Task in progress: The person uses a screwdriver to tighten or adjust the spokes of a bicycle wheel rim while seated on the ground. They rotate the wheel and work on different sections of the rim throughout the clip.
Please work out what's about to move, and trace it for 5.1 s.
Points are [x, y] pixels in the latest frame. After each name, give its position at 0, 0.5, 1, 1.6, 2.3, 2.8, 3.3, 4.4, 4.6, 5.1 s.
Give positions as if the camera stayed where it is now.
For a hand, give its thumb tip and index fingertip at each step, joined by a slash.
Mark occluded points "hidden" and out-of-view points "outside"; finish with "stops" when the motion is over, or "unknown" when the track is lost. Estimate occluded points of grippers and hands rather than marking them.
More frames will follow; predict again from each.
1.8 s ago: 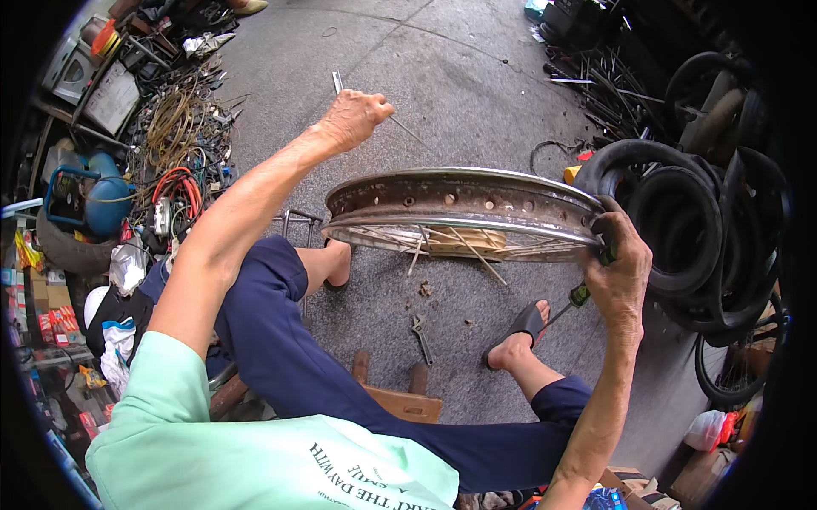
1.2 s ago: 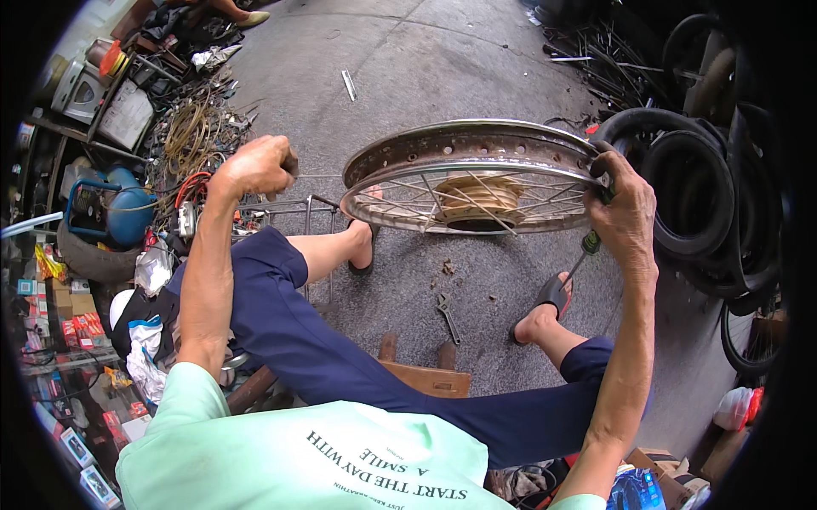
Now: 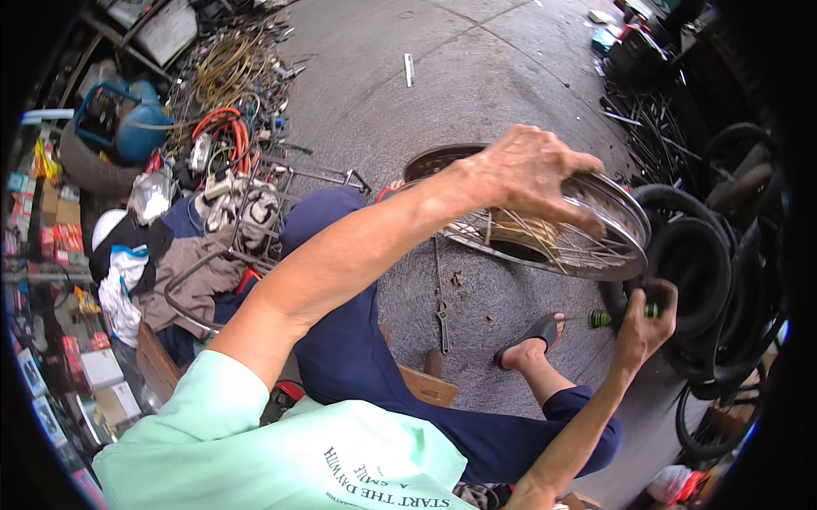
spoked metal wheel rim with hub: [526, 217] [528, 216] [525, 205] [521, 191] [527, 191] [527, 190] [524, 196] [522, 194] [528, 190] [534, 202]
green and black screwdriver: [603, 319] [548, 319] [538, 318] [495, 304] [510, 293] [470, 315] [562, 265] [560, 270] [574, 309] [633, 332]
left hand: [588, 246]/[585, 173] [612, 188]/[607, 173] [603, 159]/[599, 161] [589, 138]/[579, 148] [582, 132]/[574, 143] [579, 130]/[573, 134] [569, 119]/[562, 131] [575, 128]/[570, 125] [574, 130]/[567, 126] [546, 142]/[543, 133]
right hand: [642, 295]/[647, 287] [577, 259]/[578, 254] [568, 241]/[579, 241] [507, 237]/[516, 243] [534, 224]/[541, 237] [471, 254]/[485, 260] [598, 196]/[608, 205] [572, 183]/[576, 196] [586, 223]/[589, 225] [658, 260]/[671, 238]

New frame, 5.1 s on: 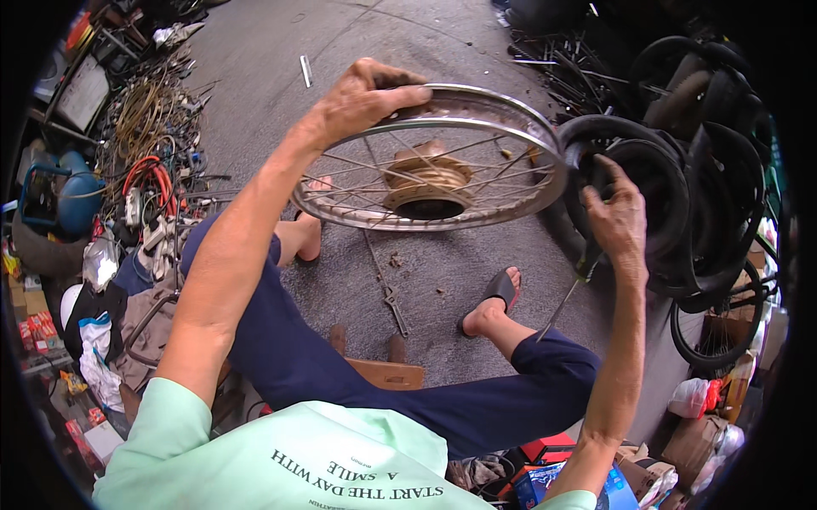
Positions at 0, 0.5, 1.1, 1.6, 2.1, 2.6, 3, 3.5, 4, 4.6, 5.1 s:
spoked metal wheel rim with hub: [429, 163] [441, 165] [467, 173] [469, 165] [415, 178] [408, 176] [397, 171] [389, 148] [387, 146] [396, 169] [396, 174]
green and black screwdriver: [585, 269] [536, 281] [504, 244] [492, 237] [511, 231] [459, 219] [480, 244] [485, 268] [460, 260] [469, 291] [468, 282]
left hand: [423, 99]/[423, 92] [406, 71]/[403, 64] [530, 156]/[525, 169] [501, 120]/[506, 150] [446, 152]/[452, 151] [425, 164]/[414, 148] [413, 194]/[424, 179] [399, 128]/[396, 113] [378, 134]/[398, 134] [396, 172]/[403, 162] [403, 175]/[405, 160]
right hand: [591, 187]/[600, 161] [532, 215]/[539, 213] [523, 176]/[535, 190] [520, 142]/[512, 148] [507, 111]/[504, 134] [449, 100]/[453, 118] [440, 119]/[450, 140] [432, 168]/[443, 168] [418, 167]/[430, 178] [426, 198]/[436, 213] [428, 195]/[441, 208]

